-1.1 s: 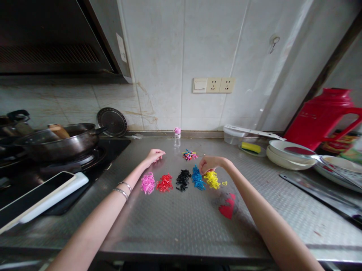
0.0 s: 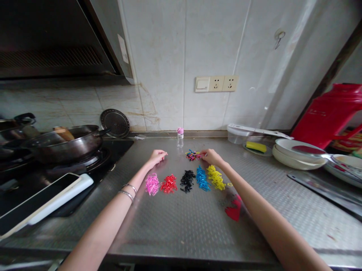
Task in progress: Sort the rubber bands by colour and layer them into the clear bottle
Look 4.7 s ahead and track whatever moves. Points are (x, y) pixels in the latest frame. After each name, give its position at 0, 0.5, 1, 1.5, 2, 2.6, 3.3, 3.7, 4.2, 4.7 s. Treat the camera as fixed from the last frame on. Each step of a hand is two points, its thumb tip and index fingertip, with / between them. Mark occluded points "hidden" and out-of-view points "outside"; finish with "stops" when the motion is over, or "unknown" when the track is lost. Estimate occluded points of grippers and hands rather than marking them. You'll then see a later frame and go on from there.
pink rubber band: (197, 155) (186, 152) (154, 172) hidden hidden hidden hidden hidden hidden hidden
black rubber band: hidden hidden hidden hidden hidden hidden (184, 158) (182, 160) (187, 173) hidden
left hand: (167, 153)/(168, 155) (167, 153)/(167, 156) (167, 153)/(168, 156) (167, 154)/(167, 156) (169, 157)/(170, 159) (191, 160)/(189, 161) (184, 158)/(184, 159) (182, 160)/(182, 161) (187, 173)/(187, 174) (174, 161)/(174, 161)
right hand: (203, 158)/(200, 156) (189, 156)/(186, 153) (161, 175)/(153, 173) (215, 154)/(212, 153) (220, 160)/(217, 159) (219, 160)/(216, 160) (219, 161)/(216, 161) (219, 161)/(216, 160) (219, 161)/(216, 161) (199, 161)/(194, 159)

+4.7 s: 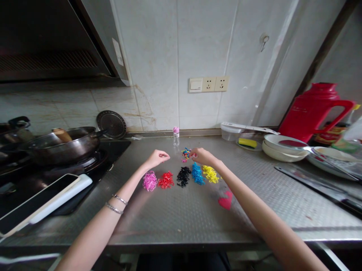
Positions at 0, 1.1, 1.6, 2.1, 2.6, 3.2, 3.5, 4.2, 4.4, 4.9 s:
pink rubber band: (184, 160) (178, 149) (147, 166) hidden hidden hidden hidden hidden hidden hidden
red rubber band: hidden hidden hidden hidden hidden hidden (183, 160) (180, 158) (172, 161) (167, 168)
left hand: (170, 159)/(170, 159) (159, 153)/(158, 155) (156, 154)/(156, 155) (156, 155)/(156, 156) (158, 155)/(158, 157) (176, 162)/(176, 162) (183, 161)/(182, 161) (180, 159)/(180, 161) (172, 161)/(172, 163) (167, 167)/(167, 169)
right hand: (194, 158)/(189, 156) (181, 154)/(178, 150) (155, 167)/(147, 165) (152, 166)/(145, 165) (176, 155)/(172, 152) (212, 156)/(208, 154) stops

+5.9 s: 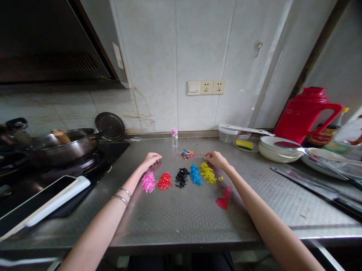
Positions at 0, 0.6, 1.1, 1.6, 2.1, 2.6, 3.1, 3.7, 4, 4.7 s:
red rubber band: hidden (191, 153) (191, 152) (166, 168) hidden hidden hidden hidden hidden hidden
yellow rubber band: hidden hidden hidden hidden hidden hidden hidden hidden (187, 156) (204, 160)
left hand: (162, 157)/(162, 159) (161, 157)/(161, 159) (161, 157)/(161, 159) (161, 157)/(161, 159) (161, 158)/(162, 160) (169, 159)/(170, 159) (185, 158)/(186, 159) (185, 157)/(185, 160) (186, 157)/(185, 159) (201, 160)/(204, 161)
right hand: (208, 159)/(205, 157) (197, 155)/(192, 151) (194, 153)/(189, 147) (172, 168)/(162, 162) (200, 156)/(195, 152) (215, 159)/(211, 156) stops

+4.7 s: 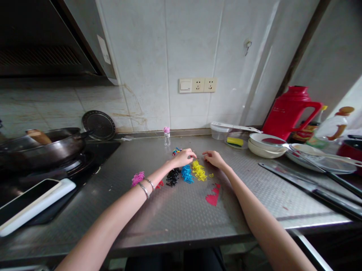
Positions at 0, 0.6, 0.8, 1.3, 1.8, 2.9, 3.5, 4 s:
left hand: (192, 158)/(196, 159) (158, 156)/(160, 155) stops
right hand: (206, 157)/(202, 155) (205, 157)/(202, 155) (205, 157)/(202, 155) (190, 156)/(186, 154) (186, 154)/(183, 151) unknown

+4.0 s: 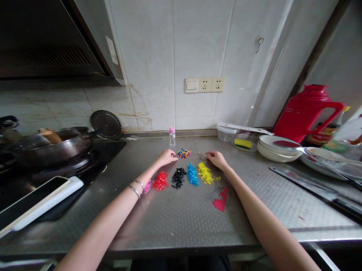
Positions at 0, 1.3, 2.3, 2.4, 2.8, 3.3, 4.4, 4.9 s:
pink rubber band: (178, 157) (171, 154) hidden hidden hidden hidden hidden hidden
pink rubber band: hidden hidden hidden hidden hidden (190, 153) (146, 166) hidden
left hand: (178, 159)/(176, 159) (170, 154)/(171, 155) (151, 151)/(151, 156) stops
right hand: (208, 156)/(205, 155) (208, 156)/(205, 155) (208, 157)/(205, 156) (208, 157)/(205, 156) (202, 155)/(199, 153) (192, 154)/(191, 154) (151, 171)/(144, 170) (201, 152)/(198, 150)

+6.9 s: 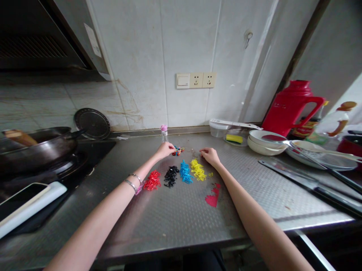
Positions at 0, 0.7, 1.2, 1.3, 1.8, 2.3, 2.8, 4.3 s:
left hand: (176, 151)/(176, 152) (168, 152)/(167, 154) (162, 149)/(162, 153) (162, 149)/(162, 153) (162, 149)/(162, 154) (162, 150)/(162, 154) (162, 150)/(161, 154) (173, 151)/(173, 152)
right hand: (203, 152)/(199, 152) (203, 153)/(200, 153) (203, 153)/(200, 153) (201, 152)/(198, 152) (179, 153)/(176, 153) (179, 152)/(178, 153) (183, 154)/(182, 153) (201, 154)/(199, 154)

